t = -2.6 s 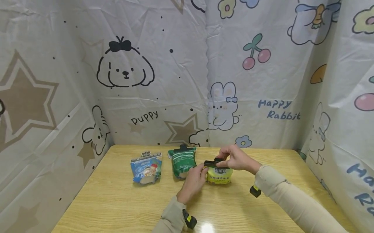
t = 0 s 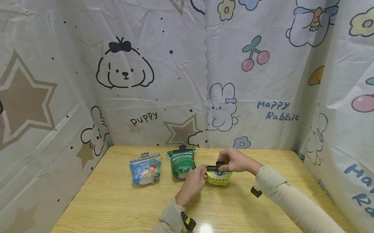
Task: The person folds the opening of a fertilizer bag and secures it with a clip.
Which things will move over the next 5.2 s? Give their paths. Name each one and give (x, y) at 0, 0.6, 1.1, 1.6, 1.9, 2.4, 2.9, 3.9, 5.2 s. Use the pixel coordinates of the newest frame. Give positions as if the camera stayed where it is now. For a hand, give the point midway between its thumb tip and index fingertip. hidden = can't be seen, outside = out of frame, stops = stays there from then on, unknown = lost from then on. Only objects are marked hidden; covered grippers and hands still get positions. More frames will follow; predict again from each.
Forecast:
left hand: (202, 166) (202, 165) (202, 165) (203, 165) (203, 165) (201, 165) (202, 168) (204, 169) (208, 171)
right hand: (214, 166) (214, 151) (230, 158) (235, 170) (229, 177) (222, 181) (221, 180) (220, 178) (221, 176)

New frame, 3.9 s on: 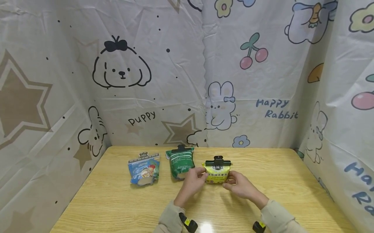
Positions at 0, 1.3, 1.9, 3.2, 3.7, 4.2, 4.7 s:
yellow fertilizer bag: (217, 174) (218, 177) (218, 177) (219, 170) (219, 168) stops
black sealing clip: (218, 162) (218, 163) (218, 163) (218, 158) (218, 155) stops
left hand: (203, 169) (207, 171) (208, 171) (207, 163) (207, 161) stops
right hand: (219, 177) (220, 176) (219, 174) (221, 167) (221, 165) stops

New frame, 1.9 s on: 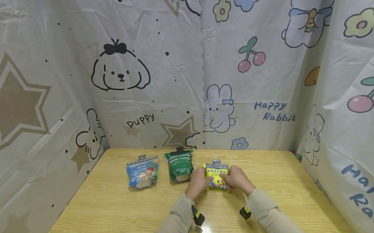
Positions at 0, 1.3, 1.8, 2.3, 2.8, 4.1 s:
yellow fertilizer bag: (217, 179) (218, 173) (218, 171) stops
black sealing clip: (217, 165) (216, 160) (217, 158) stops
left hand: (206, 174) (206, 166) (206, 164) (206, 162) (207, 162) (201, 157)
right hand: (218, 177) (220, 169) (219, 167) (219, 165) (219, 166) (226, 156)

